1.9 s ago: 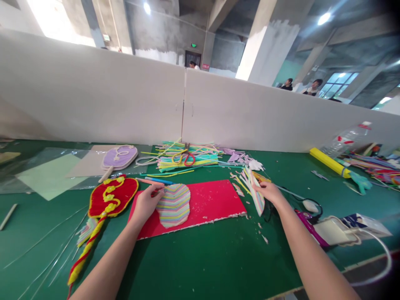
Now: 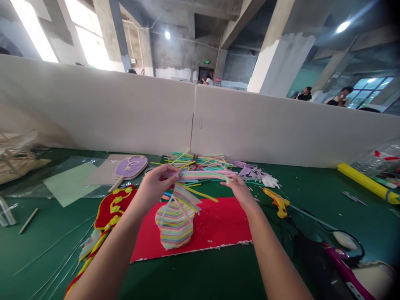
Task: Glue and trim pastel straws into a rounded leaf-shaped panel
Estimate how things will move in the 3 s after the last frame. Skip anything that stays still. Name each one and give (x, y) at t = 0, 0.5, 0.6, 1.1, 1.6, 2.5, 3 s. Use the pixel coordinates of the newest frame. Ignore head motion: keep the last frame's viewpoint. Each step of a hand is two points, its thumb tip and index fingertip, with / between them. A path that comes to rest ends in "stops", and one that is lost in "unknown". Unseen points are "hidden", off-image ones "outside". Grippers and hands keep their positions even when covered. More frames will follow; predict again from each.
bunch of pastel pipe-cleaner straws: (194, 183) (194, 185) (194, 187) (193, 187) (233, 200) (257, 182) (232, 195)
left hand: (184, 174)/(180, 174) (184, 173)/(180, 173) (182, 173)/(178, 172) (177, 172)/(174, 171) (211, 183)/(208, 183) (234, 177)/(232, 176) (216, 187)/(212, 187)
right hand: (225, 175)/(222, 176) (204, 204)/(194, 191) (200, 214)/(194, 194) (201, 222)/(198, 212) (249, 216)/(240, 208) (217, 215)/(223, 202) (237, 224)/(231, 222)

